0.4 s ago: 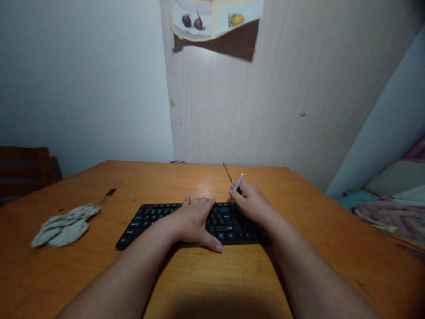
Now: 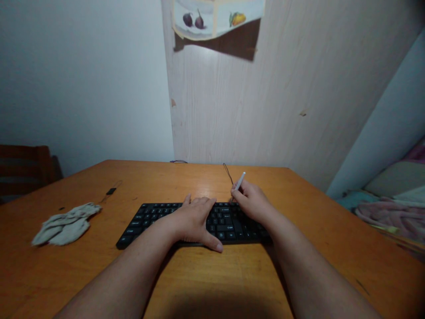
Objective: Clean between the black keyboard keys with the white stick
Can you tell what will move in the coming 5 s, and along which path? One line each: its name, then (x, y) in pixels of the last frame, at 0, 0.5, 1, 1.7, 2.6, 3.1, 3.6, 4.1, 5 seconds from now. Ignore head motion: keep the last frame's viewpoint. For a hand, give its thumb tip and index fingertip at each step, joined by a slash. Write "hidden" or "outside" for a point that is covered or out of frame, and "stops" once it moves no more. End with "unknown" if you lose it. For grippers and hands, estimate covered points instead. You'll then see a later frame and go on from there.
white stick brush: (238, 186) (243, 184) (243, 185) (248, 184) (251, 183) (250, 185) (252, 184) (249, 195) (247, 184)
right hand: (234, 192)/(233, 193) (239, 188)/(238, 192) (239, 190)/(238, 193) (244, 188)/(246, 193) (248, 185)/(248, 189) (248, 188)/(248, 193) (249, 187)/(249, 192) (246, 198)/(248, 204) (244, 189)/(243, 191)

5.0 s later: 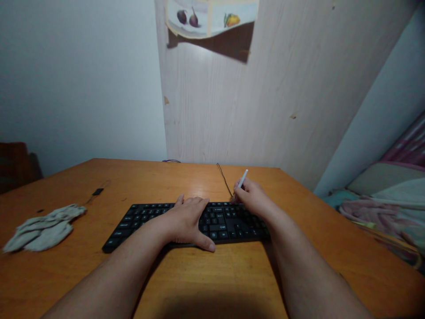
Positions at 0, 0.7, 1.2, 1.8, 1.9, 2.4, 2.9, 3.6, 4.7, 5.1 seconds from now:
white stick brush: (240, 184) (239, 194) (240, 186) (235, 192) (234, 194) (235, 188) (232, 190) (234, 187) (227, 193) (228, 193)
left hand: (213, 252)/(210, 201) (212, 251)/(210, 201) (213, 253)/(210, 201) (213, 252)/(210, 201) (213, 252)/(210, 201) (213, 253)/(211, 201) (212, 250)/(211, 202) (214, 252)/(212, 201) (214, 229)/(211, 201) (206, 210)/(209, 201)
right hand: (237, 189)/(235, 191) (234, 198)/(236, 202) (237, 189)/(236, 191) (231, 198)/(232, 202) (231, 201)/(231, 205) (231, 193)/(231, 195) (226, 195)/(227, 199) (228, 191)/(229, 194) (222, 196)/(224, 201) (222, 198)/(225, 202)

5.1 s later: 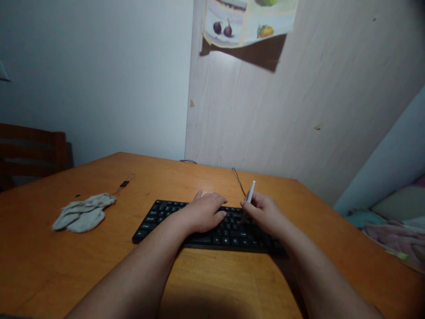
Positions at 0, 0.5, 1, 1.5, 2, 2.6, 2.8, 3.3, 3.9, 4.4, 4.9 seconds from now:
white stick brush: (249, 199) (248, 198) (243, 200) (242, 200) (254, 196) (251, 207) (248, 209) (247, 209) (249, 207) stops
left hand: (226, 214)/(228, 205) (220, 206)/(220, 203) (219, 207)/(217, 208) (219, 209)/(216, 210) (218, 209)/(218, 208) (233, 226)/(239, 222) (239, 240)/(240, 223) (242, 253)/(239, 222) stops
right hand: (242, 204)/(245, 208) (241, 202)/(244, 208) (238, 201)/(240, 206) (234, 202)/(237, 207) (244, 195)/(246, 202) (248, 212)/(242, 211) (247, 215)/(241, 213) (245, 215)/(241, 211) (246, 214)/(242, 210) (248, 215)/(244, 211) (249, 216)/(245, 212)

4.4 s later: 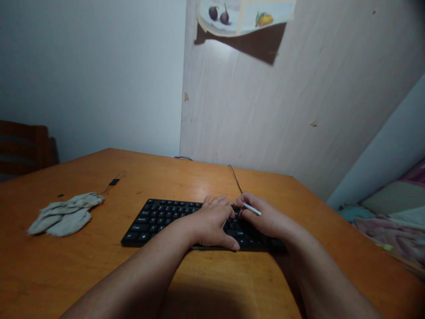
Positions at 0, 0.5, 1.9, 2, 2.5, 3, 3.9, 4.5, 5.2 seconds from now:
white stick brush: (247, 206) (248, 206) (249, 194) (246, 197) (246, 200) (243, 198) (240, 201) stops
left hand: (238, 252)/(234, 223) (240, 252)/(236, 224) (222, 198)/(221, 196) (217, 195)/(218, 198) (216, 198)/(215, 203) (212, 198)/(213, 202) (213, 208)/(215, 208) stops
right hand: (244, 213)/(240, 209) (246, 213)/(242, 210) (240, 194)/(240, 204) (237, 195)/(238, 205) (239, 201)/(242, 208) (234, 199)/(237, 206) (233, 204)/(233, 209) (233, 204)/(233, 211) (233, 209)/(234, 217)

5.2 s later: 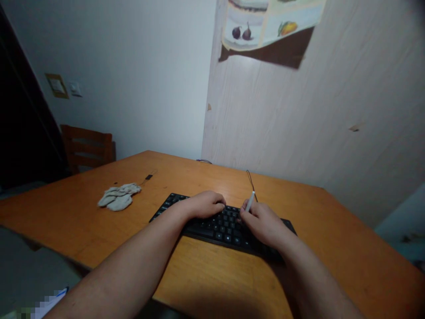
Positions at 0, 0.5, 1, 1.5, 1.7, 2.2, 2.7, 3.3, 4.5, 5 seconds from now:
white stick brush: (248, 206) (255, 201) (246, 203) (245, 208) (246, 207) (244, 208) (250, 204) (239, 210) (244, 205) (236, 211)
right hand: (242, 212)/(243, 219) (246, 207)/(247, 214) (239, 206)/(238, 209) (240, 215)/(239, 219) (240, 214)/(240, 220) (238, 211)/(238, 216) (242, 209)/(241, 214) (233, 213)/(233, 218) (234, 208)/(233, 213) (228, 216)/(228, 222)

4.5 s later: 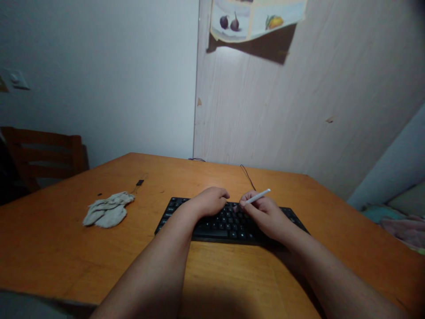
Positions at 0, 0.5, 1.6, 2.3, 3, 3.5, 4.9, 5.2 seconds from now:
white stick brush: (252, 199) (246, 207) (248, 206) (255, 203) (245, 211) (251, 208) (245, 208) (242, 210)
right hand: (243, 203)/(242, 209) (239, 213)/(239, 219) (241, 213)/(242, 220) (246, 210)/(246, 213) (237, 217)/(238, 221) (246, 214)/(247, 219) (238, 215)/(240, 219) (232, 216)/(233, 221)

